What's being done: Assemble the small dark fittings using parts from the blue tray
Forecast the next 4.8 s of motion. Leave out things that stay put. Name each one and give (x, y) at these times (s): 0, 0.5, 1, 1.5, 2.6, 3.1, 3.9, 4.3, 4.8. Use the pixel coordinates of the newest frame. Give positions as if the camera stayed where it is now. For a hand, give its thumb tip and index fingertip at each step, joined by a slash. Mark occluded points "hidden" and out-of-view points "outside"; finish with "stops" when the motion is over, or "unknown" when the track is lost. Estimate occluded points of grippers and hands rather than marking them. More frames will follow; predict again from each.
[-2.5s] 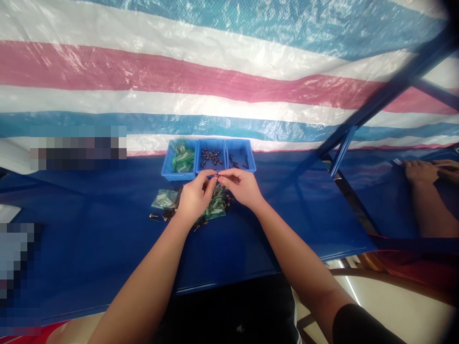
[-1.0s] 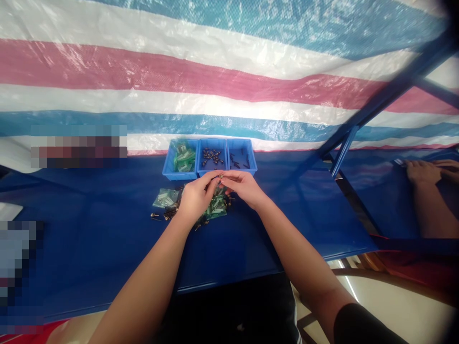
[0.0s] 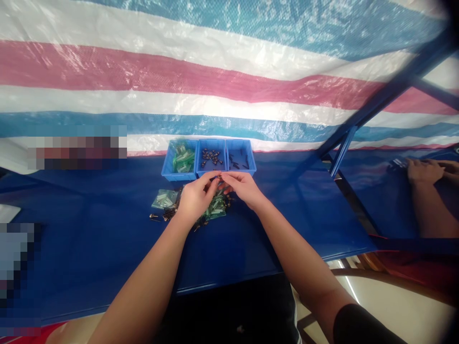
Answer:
small dark fitting: hidden hidden hidden hidden (225, 187) (221, 176) stops
right hand: (220, 175)/(215, 177) (220, 178)/(217, 178) (219, 179)/(218, 178) (222, 176)/(222, 168) (228, 189)/(228, 191) (223, 178)/(225, 176) (220, 178)/(222, 174) (219, 179)/(223, 177) (219, 179)/(219, 176)

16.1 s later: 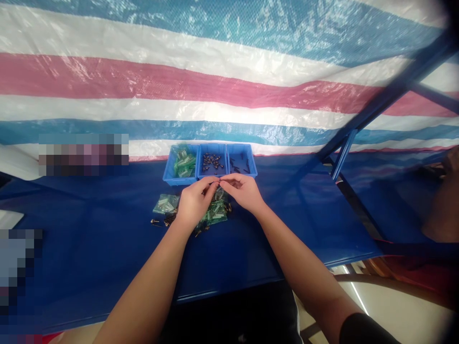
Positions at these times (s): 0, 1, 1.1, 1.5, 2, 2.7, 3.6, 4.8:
right hand: (221, 184)/(220, 181) (220, 183)/(220, 180) (221, 183)/(219, 182) (223, 181)/(221, 167) (229, 201)/(231, 201) (229, 208)/(231, 200) (230, 208)/(223, 194) (238, 195)/(221, 187)

